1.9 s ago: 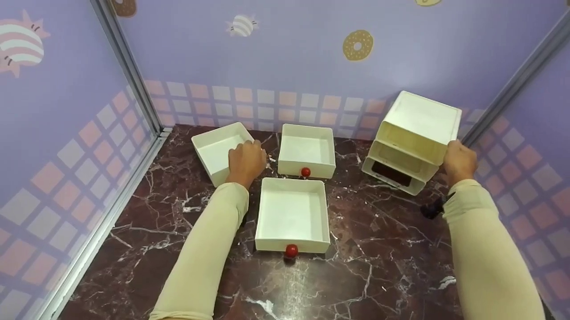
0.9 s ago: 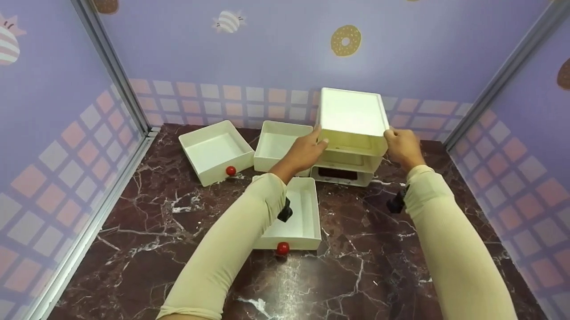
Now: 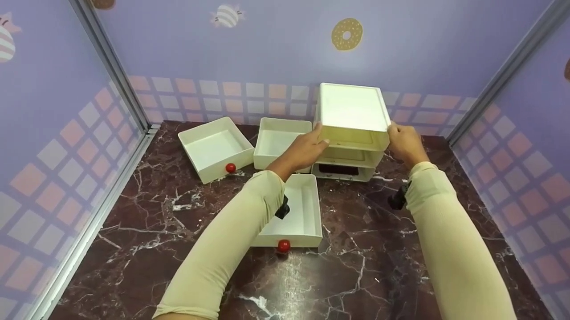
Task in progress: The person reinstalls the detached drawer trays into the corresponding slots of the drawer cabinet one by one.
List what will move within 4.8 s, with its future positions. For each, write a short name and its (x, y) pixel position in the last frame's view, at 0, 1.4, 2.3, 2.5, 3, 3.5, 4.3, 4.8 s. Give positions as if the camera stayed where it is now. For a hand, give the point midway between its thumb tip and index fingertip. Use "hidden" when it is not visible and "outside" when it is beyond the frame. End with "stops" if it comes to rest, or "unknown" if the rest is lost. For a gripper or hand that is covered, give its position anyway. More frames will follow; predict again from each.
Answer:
white drawer with red knob: (297, 212) (285, 207) (348, 221) (348, 214) (348, 199) (346, 198) (345, 192) (344, 190)
left hand: (320, 127) (292, 236) (357, 253) (359, 246) (361, 228) (357, 225) (354, 238) (344, 233)

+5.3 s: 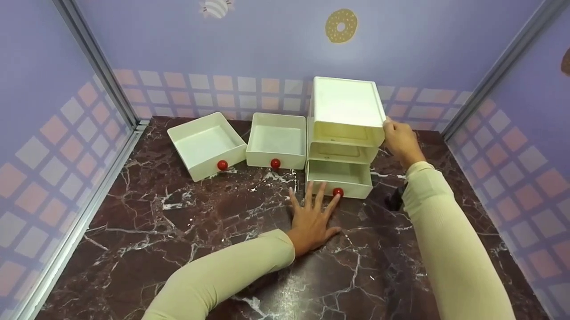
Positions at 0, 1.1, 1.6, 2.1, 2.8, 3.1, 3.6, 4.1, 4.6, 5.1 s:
white drawer with red knob: (338, 179) (339, 177) (338, 172) stops
white drawer with red knob: (277, 140) (277, 140) (277, 140) (277, 140) (277, 140) (277, 140) (277, 140) (274, 149) (271, 168) (290, 190)
left hand: (338, 209) (342, 196) (339, 186) (337, 182) (290, 149) (278, 152) (274, 158) (269, 168) (270, 192) (285, 212)

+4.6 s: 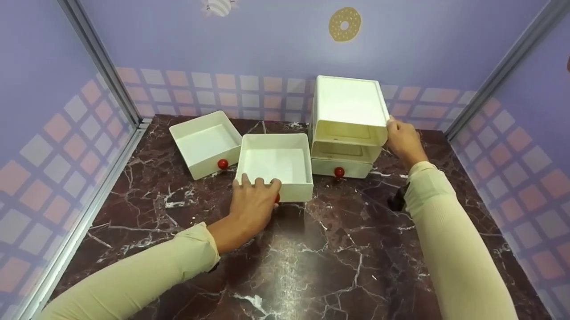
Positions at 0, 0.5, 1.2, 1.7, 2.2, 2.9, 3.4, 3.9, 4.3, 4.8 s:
white drawer with red knob: (274, 166) (293, 189) (349, 188) (347, 178) (347, 172) (347, 173) (346, 159) stops
left hand: (272, 190) (288, 211) (346, 208) (345, 198) (349, 187) (332, 216) (330, 191) (351, 192) (354, 172) (350, 170)

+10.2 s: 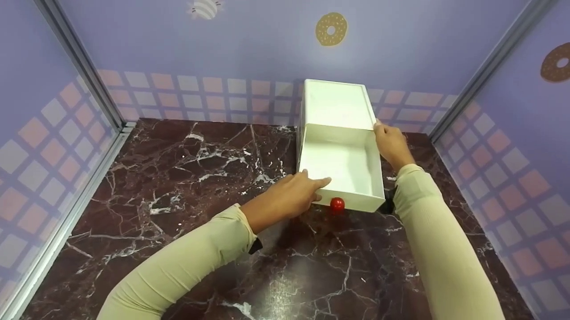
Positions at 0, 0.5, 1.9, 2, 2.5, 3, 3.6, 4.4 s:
white drawer with red knob: (341, 167) (344, 159) (344, 155) (344, 152) (342, 147) (342, 146) (341, 146) (338, 138)
left hand: (322, 184) (329, 169) (353, 201) (353, 196) (347, 181) (348, 179) (348, 159) (344, 143)

